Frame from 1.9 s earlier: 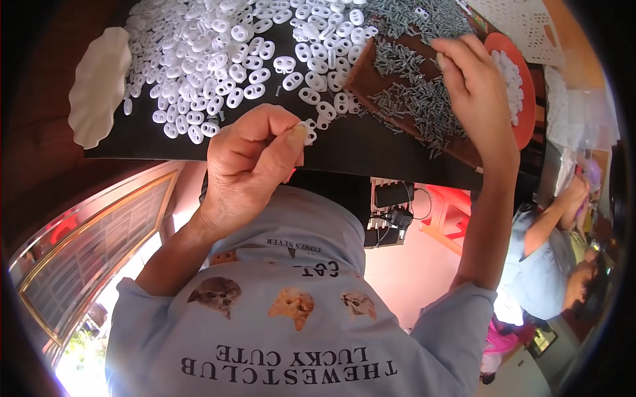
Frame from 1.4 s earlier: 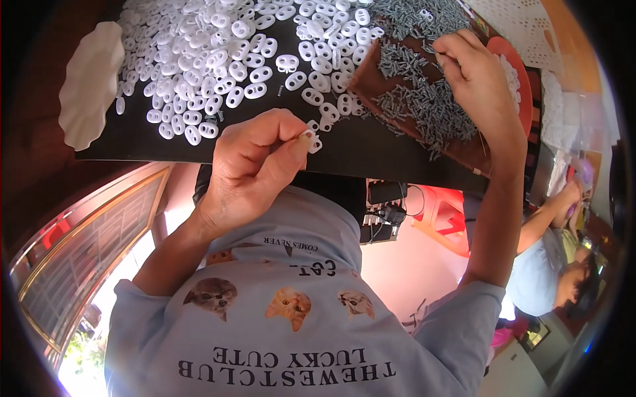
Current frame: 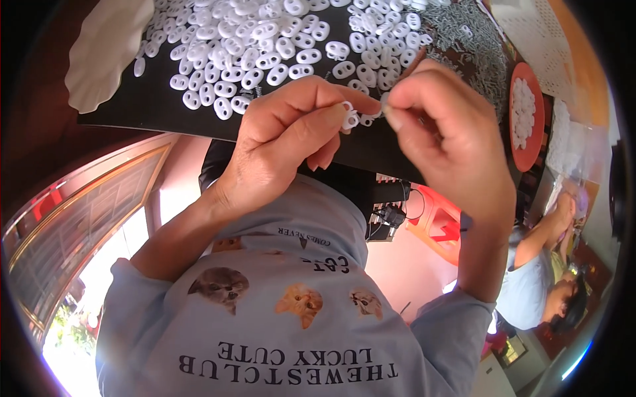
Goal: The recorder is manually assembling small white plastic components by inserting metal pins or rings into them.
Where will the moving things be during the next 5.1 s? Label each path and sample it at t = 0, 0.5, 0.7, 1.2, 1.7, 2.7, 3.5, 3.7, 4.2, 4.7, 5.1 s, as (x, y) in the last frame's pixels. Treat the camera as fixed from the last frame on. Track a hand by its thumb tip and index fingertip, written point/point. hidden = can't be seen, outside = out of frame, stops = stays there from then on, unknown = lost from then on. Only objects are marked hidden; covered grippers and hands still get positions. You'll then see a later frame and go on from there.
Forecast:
white plastic cord-lock insert: (348, 116) (341, 103) (342, 101) (343, 102) (351, 105) (343, 105) (340, 105) (341, 111) (338, 106) (343, 106) (339, 96)
small metal spring: (384, 103) (377, 100) (374, 99) (366, 96) (363, 100) hidden hidden hidden (350, 100) (350, 94) (350, 90)
white oval cord-lock shell: hidden hidden hidden hidden hidden hidden hidden hidden hidden (337, 5) (373, 24)
left hand: (339, 108)/(365, 113) (319, 96)/(335, 111) (326, 92)/(342, 108) (327, 93)/(343, 107) (335, 107)/(351, 113) (331, 105)/(345, 115) (328, 104)/(343, 117) (331, 109)/(345, 121) (325, 105)/(340, 121) (333, 104)/(342, 121) (325, 97)/(341, 108)
right hand: (402, 107)/(406, 103) (379, 100)/(370, 86) (374, 96)/(372, 85) (381, 90)/(380, 86) (373, 93)/(374, 95) (364, 89)/(367, 97) (354, 92)/(360, 100) (353, 92)/(362, 100) (377, 42)/(378, 53) (346, 10)/outside (365, 13)/(375, 27)

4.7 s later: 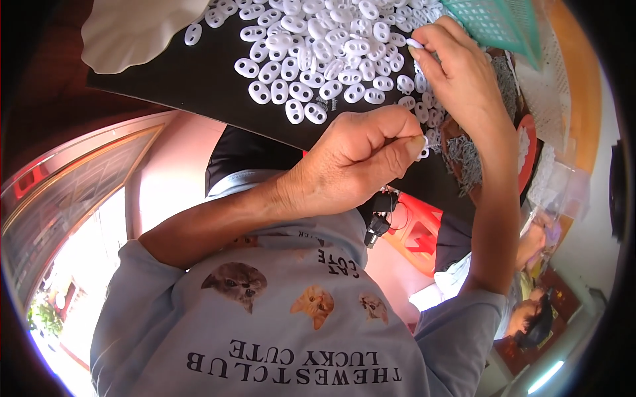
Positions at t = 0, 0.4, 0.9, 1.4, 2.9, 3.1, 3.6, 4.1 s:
small metal spring: (432, 141) (432, 137) (434, 152) (431, 154) hidden hidden hidden hidden
white oval cord-lock shell: (414, 44) (450, 81) (446, 141) (441, 148) (430, 139) (437, 147) (433, 158) (432, 159)
right hand: (420, 51)/(422, 37) (451, 72)/(448, 81) (453, 125)/(443, 136) (448, 133)/(438, 135) (439, 131)/(434, 123) (420, 150)/(432, 124) (415, 154)/(426, 124) (411, 157)/(435, 135)

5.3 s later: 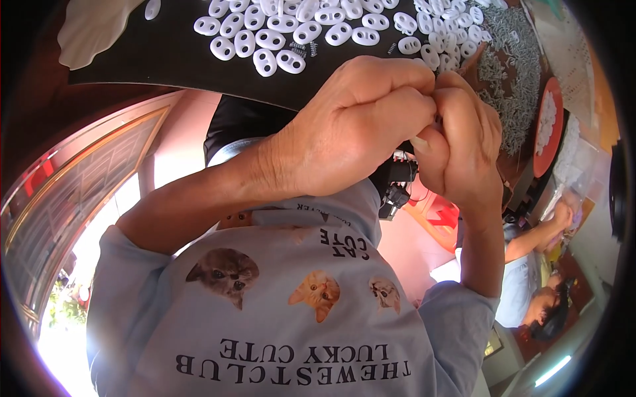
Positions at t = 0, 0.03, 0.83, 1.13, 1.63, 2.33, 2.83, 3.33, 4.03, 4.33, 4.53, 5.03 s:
white oval cord-lock shell: hidden hidden hidden hidden (436, 122) (437, 120) (436, 139) (435, 143) (436, 147) (438, 141) (437, 143) (436, 150)
left hand: (417, 106)/(412, 128) (416, 105)/(411, 127) (416, 89)/(420, 115) (414, 90)/(418, 108) (419, 107)/(410, 127) (417, 104)/(418, 120) (426, 122)/(413, 138) (431, 130)/(426, 140) (428, 132)/(415, 145) (431, 129)/(417, 145) (429, 130)/(416, 147) (426, 135)/(412, 149)
right hand: (400, 120)/(428, 102) (394, 118)/(427, 102) (416, 106)/(425, 96) (418, 93)/(422, 89) (479, 115)/(453, 110) (408, 126)/(443, 107) (451, 130)/(448, 136) (412, 140)/(441, 129) (459, 138)/(445, 140) (427, 147)/(448, 131) (409, 146)/(447, 127) (449, 145)/(457, 140)

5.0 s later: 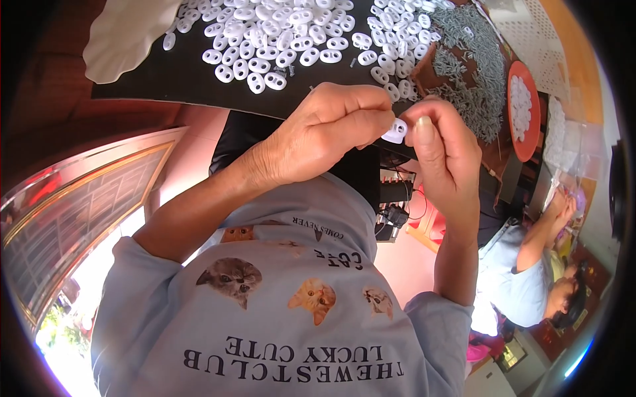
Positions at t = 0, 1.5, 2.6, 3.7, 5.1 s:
white plastic cord-lock insert: hidden hidden outside (392, 135) (397, 122)
left hand: (382, 117)/(377, 136) (394, 131)/(369, 137) (393, 129)/(366, 135) (390, 119)/(371, 149) (381, 116)/(379, 131)
right hand: (406, 124)/(414, 120) outside outside (398, 110)/(406, 121) (474, 63)/(475, 60)

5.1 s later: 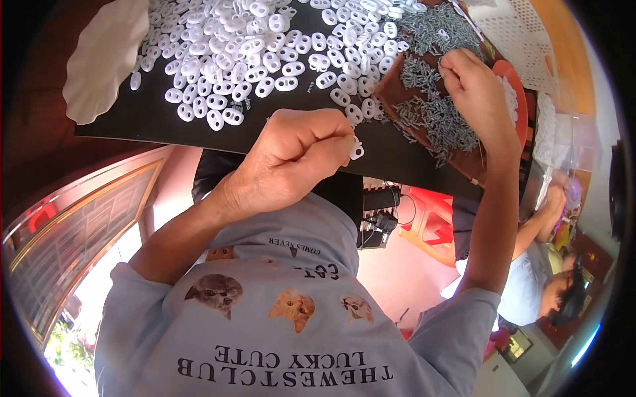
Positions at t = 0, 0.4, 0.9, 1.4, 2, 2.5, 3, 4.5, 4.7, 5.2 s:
white plastic cord-lock insert: (356, 149) (349, 134) (343, 126) (336, 117) (337, 131) (331, 128) (330, 129) (319, 115) (321, 115) (326, 115)
small metal spring: hidden (432, 97) (360, 111) (357, 117) (350, 121) hidden hidden hidden hidden hidden
white two-hole plastic piece: hidden hidden hidden hidden hidden hidden hidden (302, 22) (328, 16) (340, 12)
left hand: (338, 144)/(337, 160) (335, 124)/(349, 142) (332, 122)/(354, 120) (316, 111)/(339, 127) (324, 128)/(331, 144) (320, 124)/(329, 142) (319, 125)/(329, 143) (304, 112)/(309, 132) (310, 110)/(312, 128) (315, 110)/(315, 125)
right hand: (449, 69)/(451, 65) (443, 104)/(445, 99) (372, 114)/(372, 103) (368, 112)/(375, 109) (356, 114)/(363, 115) (339, 110)/(359, 120) (339, 114)/(347, 118) (311, 32)/(312, 14) (336, 27)/(341, 12) (348, 22)/(346, 4)

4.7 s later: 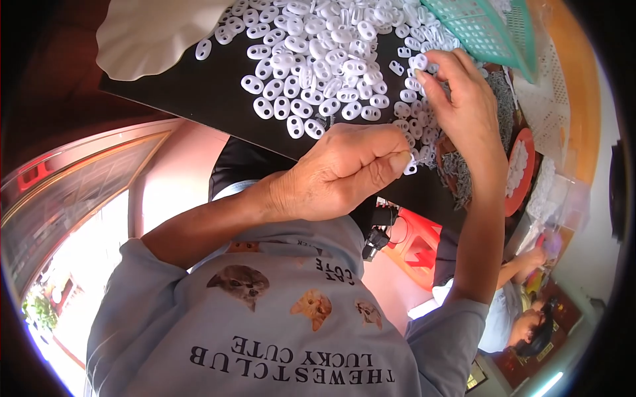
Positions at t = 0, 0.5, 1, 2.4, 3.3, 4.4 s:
right hand: (423, 76)/(430, 62) (432, 74)/(436, 56) (424, 95)/(427, 81) (428, 101)/(434, 91) (418, 111)/(423, 103) (495, 124)/(496, 117)

